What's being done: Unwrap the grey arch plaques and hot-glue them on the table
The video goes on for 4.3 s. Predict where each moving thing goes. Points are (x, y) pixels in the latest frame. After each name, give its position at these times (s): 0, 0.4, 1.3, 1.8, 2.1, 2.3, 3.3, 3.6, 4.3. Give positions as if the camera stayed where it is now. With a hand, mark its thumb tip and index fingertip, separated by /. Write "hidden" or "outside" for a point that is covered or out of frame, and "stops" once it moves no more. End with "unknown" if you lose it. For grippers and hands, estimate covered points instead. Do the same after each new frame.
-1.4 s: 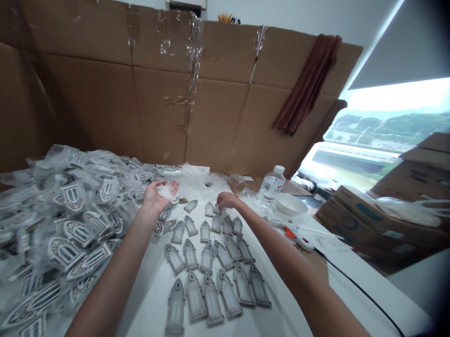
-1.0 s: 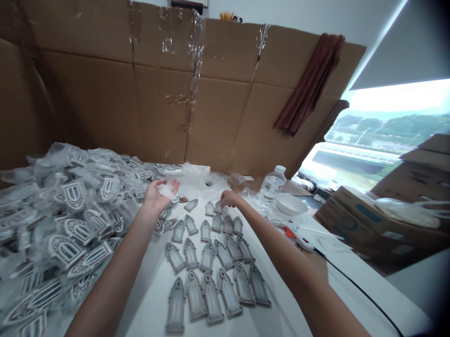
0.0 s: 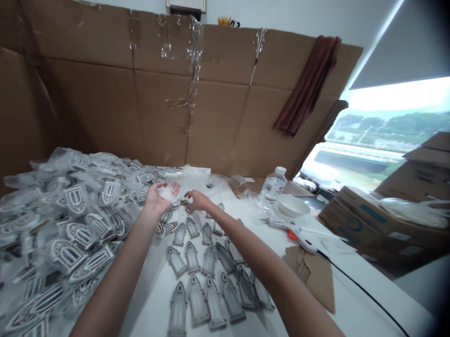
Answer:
small grey arch plaque: hidden (176, 201) (229, 211) stops
left hand: (166, 185)/(166, 183) (163, 183)/(163, 181) (168, 185)/(168, 183) (172, 186)/(172, 184) (175, 188)/(175, 185) (178, 189)/(177, 186) (175, 190)/(175, 186) stops
right hand: (189, 207)/(185, 197) (179, 208)/(173, 204) (227, 205)/(229, 206) (188, 193)/(192, 194) (177, 204)/(185, 199) (179, 198)/(184, 194) (231, 205)/(227, 202) (233, 208)/(228, 208) (204, 206)/(201, 204)

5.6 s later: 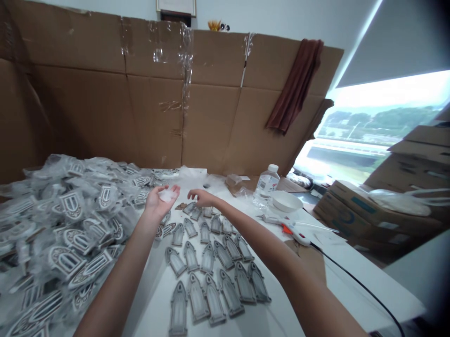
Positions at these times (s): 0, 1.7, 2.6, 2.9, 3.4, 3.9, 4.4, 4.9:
stack of translucent white sheets: (167, 195) (164, 195) (164, 194) (163, 195) (156, 191) (156, 192) (159, 194) (159, 194)
left hand: (166, 189)/(166, 186) (165, 189)/(164, 186) (164, 189)/(164, 186) (163, 188)/(164, 185) (154, 186)/(154, 182) (155, 186)/(155, 183) (161, 187)/(160, 183) (159, 189)/(159, 185)
right hand: (197, 205)/(188, 200) (197, 209)/(195, 208) (184, 203)/(182, 201) (174, 195)/(175, 189) (167, 214)/(167, 207) (175, 211)/(171, 204) (167, 194)/(163, 189) (182, 191)/(177, 184)

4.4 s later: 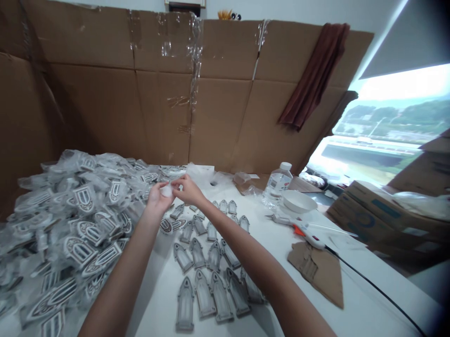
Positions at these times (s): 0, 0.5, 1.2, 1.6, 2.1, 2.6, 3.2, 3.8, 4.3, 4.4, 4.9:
grey arch plaque: (166, 226) (166, 226) (166, 226) (166, 226) (166, 226) (167, 226) (161, 245) stops
right hand: (175, 191)/(170, 186) (189, 188)/(184, 181) (179, 209)/(176, 206) (184, 189)/(181, 188) (181, 190)/(179, 189) (174, 235)/(165, 226) (163, 232)/(168, 238) (180, 232)/(172, 223) (176, 221)/(170, 222) (176, 222)/(170, 223) (178, 206)/(174, 209)

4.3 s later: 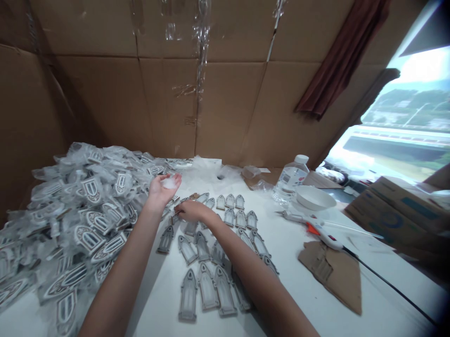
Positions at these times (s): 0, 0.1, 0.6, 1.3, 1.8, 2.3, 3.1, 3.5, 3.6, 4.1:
stack of translucent white sheets: (169, 183) (169, 183) (170, 183) (178, 186) (181, 188) (174, 186) (169, 183) (172, 184) (174, 184) (177, 187)
left hand: (169, 177)/(168, 174) (169, 177)/(168, 174) (169, 177)/(169, 175) (180, 180)/(181, 177) (187, 184)/(184, 178) (178, 179)/(174, 176) (171, 176)/(169, 174) (174, 177)/(173, 175) (176, 177)/(177, 175) (177, 178)/(178, 176)
right hand: (181, 215)/(176, 215) (181, 215)/(175, 216) (183, 199)/(180, 202) (185, 192)/(180, 182) (192, 181)/(189, 176) (197, 177)/(194, 174) (183, 216)/(180, 214) (187, 186)/(185, 184) (186, 186)/(183, 181) (189, 184)/(185, 179)

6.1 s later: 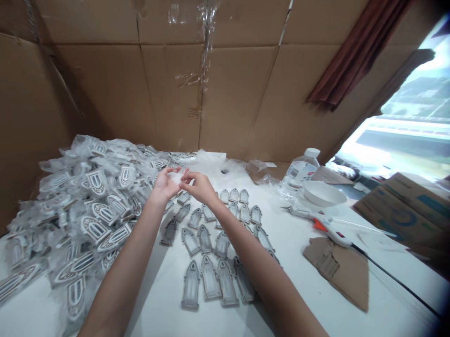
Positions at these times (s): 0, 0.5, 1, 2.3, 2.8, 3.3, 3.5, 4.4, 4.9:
stack of translucent white sheets: (175, 177) (162, 174) stops
left hand: (176, 170)/(178, 168) (159, 168)/(160, 166) (159, 167)/(160, 165) (160, 166)/(161, 165) (163, 167)/(165, 165) (163, 170)/(161, 167) (160, 172)/(157, 166) stops
right hand: (182, 185)/(181, 181) (178, 193)/(176, 191) (163, 207)/(161, 206) (177, 187)/(174, 186) (172, 180)/(169, 176) (171, 177)/(170, 171) (176, 175)/(174, 168) (182, 190)/(178, 185) (183, 185)/(180, 186)

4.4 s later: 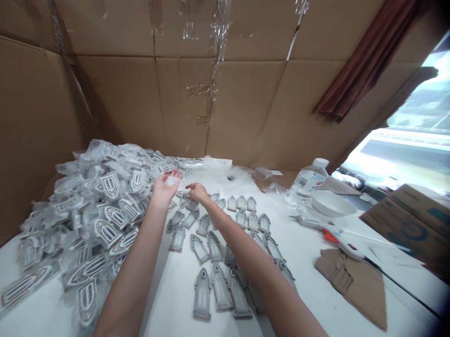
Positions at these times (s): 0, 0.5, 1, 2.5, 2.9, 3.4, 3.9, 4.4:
right hand: (189, 196)/(185, 191) (190, 191)/(187, 191) (193, 194)/(188, 190) (176, 180)/(179, 178) (180, 177)/(181, 178) (192, 177)/(189, 179) (191, 190)/(196, 187) (174, 206)/(167, 201)

